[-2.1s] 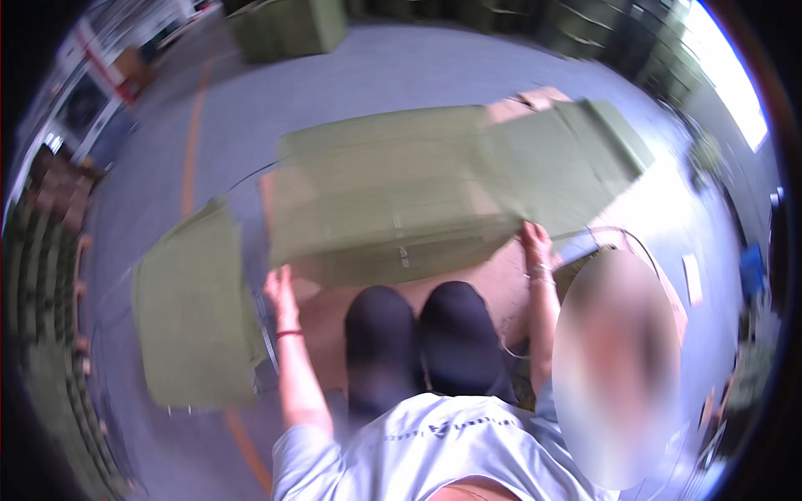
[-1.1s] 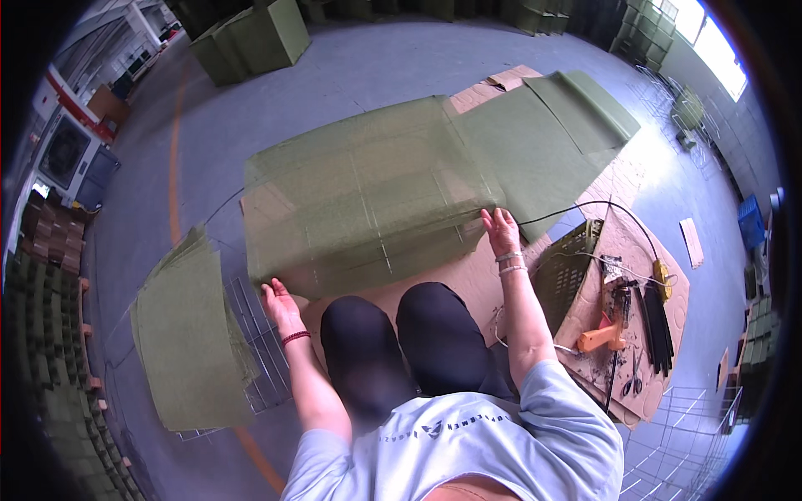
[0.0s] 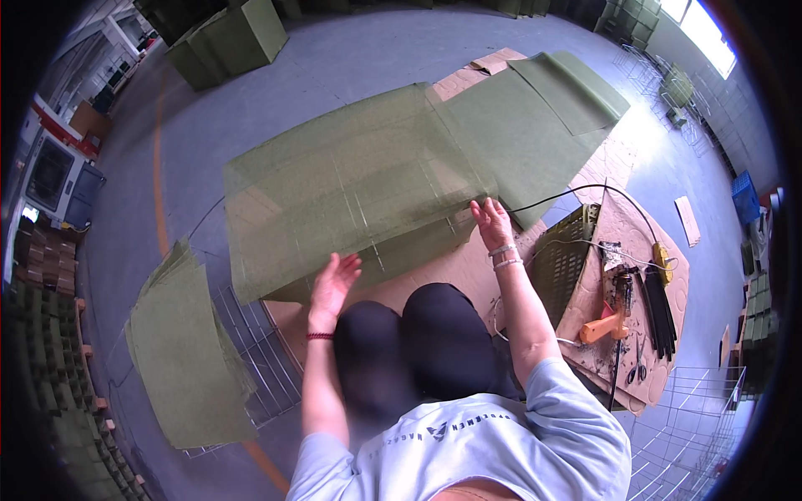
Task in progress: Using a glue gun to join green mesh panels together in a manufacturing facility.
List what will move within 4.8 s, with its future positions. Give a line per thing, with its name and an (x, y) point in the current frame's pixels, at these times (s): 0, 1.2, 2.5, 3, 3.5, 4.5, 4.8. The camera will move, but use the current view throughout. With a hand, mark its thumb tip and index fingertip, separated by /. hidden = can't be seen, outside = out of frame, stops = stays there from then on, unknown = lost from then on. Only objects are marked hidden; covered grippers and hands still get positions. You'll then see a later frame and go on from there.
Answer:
orange glue gun: (614, 317) (614, 317) (614, 317) (614, 317) (614, 317) (613, 314) (633, 323)
left hand: (332, 257)/(345, 256) (367, 249)/(376, 254) (370, 251)/(378, 257) (382, 283)/(375, 286) (369, 254)/(375, 230) (364, 243)/(374, 224) (365, 244)/(370, 230)
right hand: (489, 199)/(485, 200) (474, 209)/(473, 211) (382, 243)/(385, 256) (379, 249)/(390, 261) (375, 255)/(384, 267) (600, 312)/(601, 325) (617, 326)/(620, 324)

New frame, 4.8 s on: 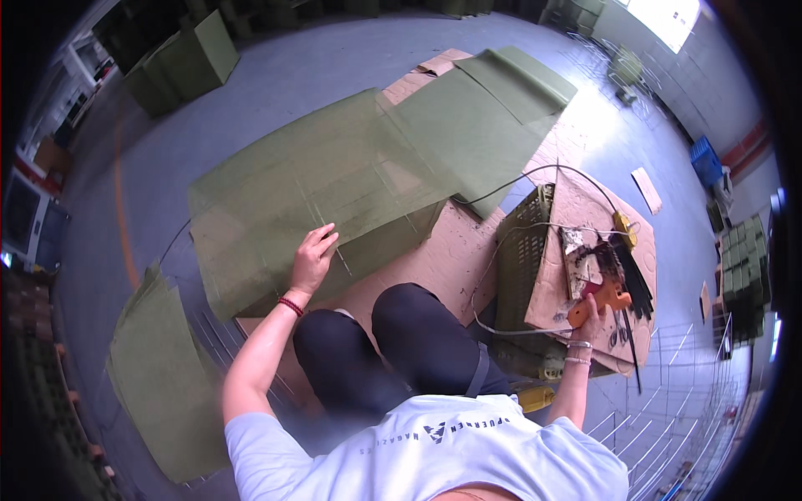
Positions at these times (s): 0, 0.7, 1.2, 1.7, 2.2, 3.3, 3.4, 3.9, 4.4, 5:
green mesh panel: (316, 198) (291, 189) stops
orange glue gun: (606, 288) (440, 260) (388, 259) stops
left hand: (332, 246)/(335, 233) (324, 226)/(328, 222) stops
right hand: (591, 294)/(593, 293) (442, 291)/(431, 263) (397, 284)/(390, 272) (390, 282)/(389, 277) stops

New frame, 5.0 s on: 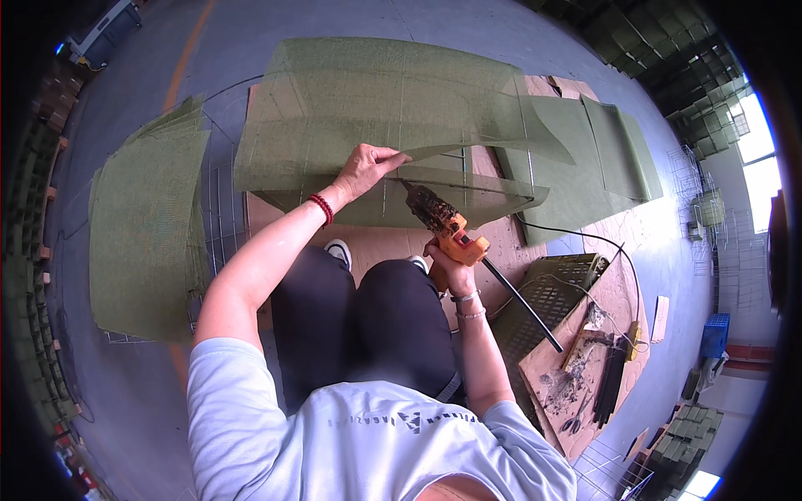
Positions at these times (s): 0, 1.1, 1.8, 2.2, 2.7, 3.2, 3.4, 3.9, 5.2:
orange glue gun: (449, 230) (439, 227) (452, 232) (457, 233) (464, 234) (466, 235) (458, 233) (455, 233) (467, 235)
right hand: (430, 250)/(431, 245) (422, 250)/(423, 245) (434, 251)/(435, 245) (438, 252)/(439, 246) (443, 253)/(446, 245) (447, 253)/(451, 243) (440, 253)/(443, 244) (437, 252)/(439, 245) (446, 254)/(451, 246)

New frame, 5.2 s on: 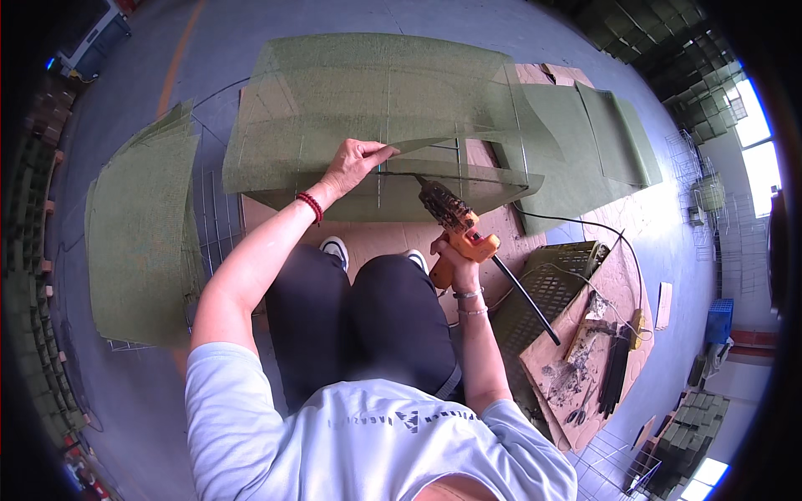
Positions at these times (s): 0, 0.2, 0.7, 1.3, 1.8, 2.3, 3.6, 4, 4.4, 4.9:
orange glue gun: (460, 227) (454, 226) (447, 224) (447, 224) (444, 222) (460, 227) (478, 235) (478, 235) (464, 230) (476, 234)
right hand: (440, 247)/(444, 238) (434, 247)/(438, 236) (429, 245)/(432, 238) (429, 243)/(431, 239) (426, 243)/(428, 239) (439, 245)/(442, 239) (456, 250)/(461, 241) (455, 249)/(462, 239) (443, 248)/(446, 240) (454, 248)/(460, 240)

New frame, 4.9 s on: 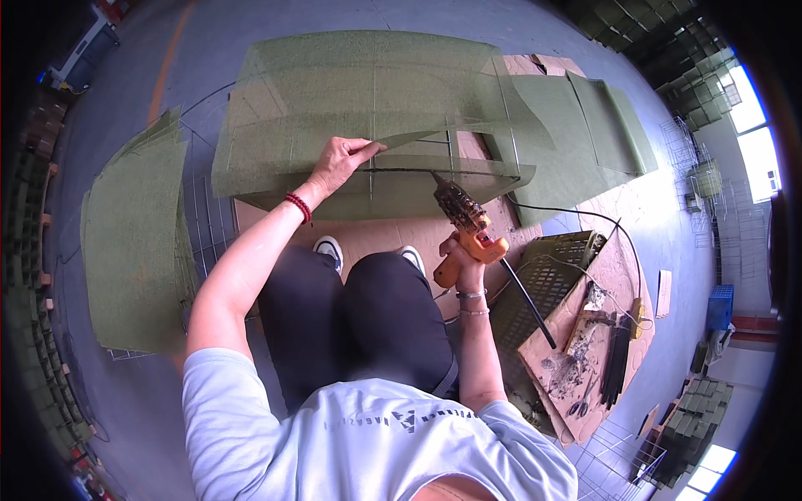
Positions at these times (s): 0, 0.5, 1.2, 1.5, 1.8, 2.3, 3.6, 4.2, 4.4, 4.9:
orange glue gun: (470, 228) (480, 232) (490, 235) (494, 235) (499, 236) (507, 238) (525, 239) stops
right hand: (448, 243)/(454, 234) (459, 244)/(464, 237) (469, 245)/(472, 239) (472, 246)/(475, 238) (475, 246)/(479, 238) (482, 244)/(488, 237) (503, 241)/(510, 238) (510, 241)/(517, 234) (511, 240)/(514, 237) (504, 240)/(511, 237)

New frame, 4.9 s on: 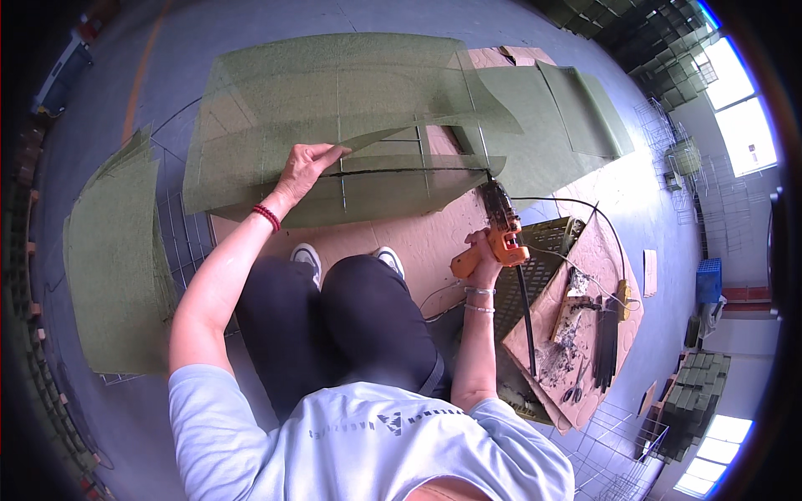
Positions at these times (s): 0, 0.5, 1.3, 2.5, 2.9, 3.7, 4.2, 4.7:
orange glue gun: (501, 230) (502, 232) (495, 231) (494, 231) (491, 231) (491, 230) (474, 231) (466, 230)
right hand: (479, 234)/(486, 230) (481, 233)/(487, 230) (474, 234)/(479, 230) (471, 235)/(475, 232) (467, 235)/(471, 232) (465, 236)/(471, 231) (448, 240)/(454, 233) (441, 242)/(446, 235)

